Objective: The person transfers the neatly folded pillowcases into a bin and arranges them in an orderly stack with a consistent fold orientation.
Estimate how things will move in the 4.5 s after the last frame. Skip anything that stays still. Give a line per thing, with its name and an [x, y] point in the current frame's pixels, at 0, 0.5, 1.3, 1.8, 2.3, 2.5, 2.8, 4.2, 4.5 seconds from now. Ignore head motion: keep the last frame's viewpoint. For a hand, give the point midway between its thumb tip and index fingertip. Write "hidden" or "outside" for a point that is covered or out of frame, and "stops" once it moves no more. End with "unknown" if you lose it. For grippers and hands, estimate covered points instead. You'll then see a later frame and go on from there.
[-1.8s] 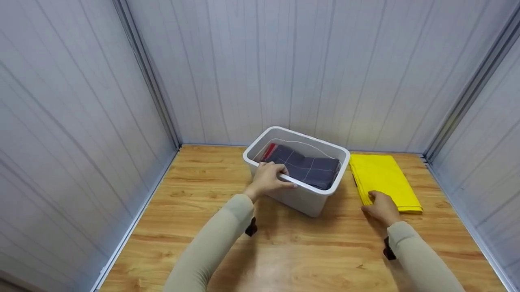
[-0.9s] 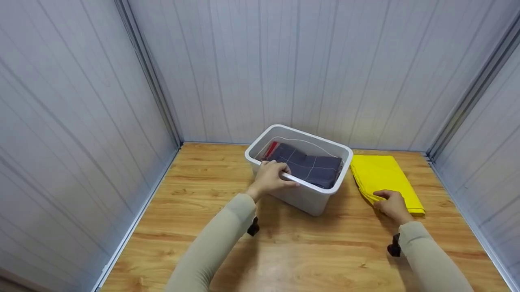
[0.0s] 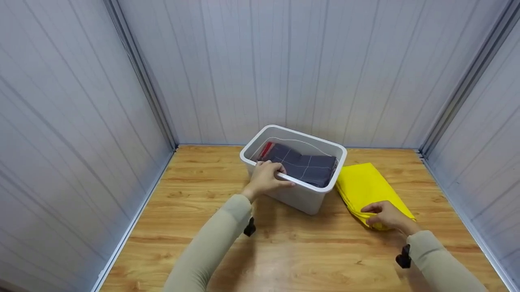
yellow folded pillowcase: [372, 193] [370, 197] [370, 197] [370, 199] [370, 198] [370, 197] [372, 194] [392, 194] [395, 197]
right hand: [362, 214] [382, 196] [395, 204] [391, 204] [392, 200] [392, 196] [394, 188] [406, 175] [408, 175]

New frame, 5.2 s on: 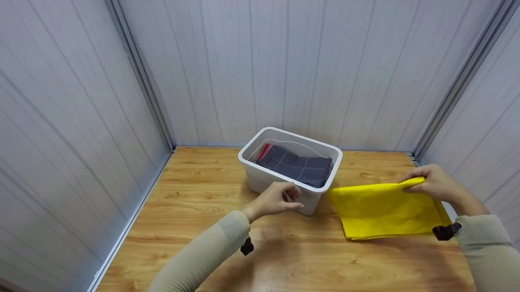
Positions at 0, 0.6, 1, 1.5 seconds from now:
yellow folded pillowcase: [388, 210] [371, 216] [359, 209] [352, 205]
left hand: [299, 200] [305, 207] [308, 205] [305, 198]
right hand: [399, 186] [384, 189] [377, 185] [374, 183]

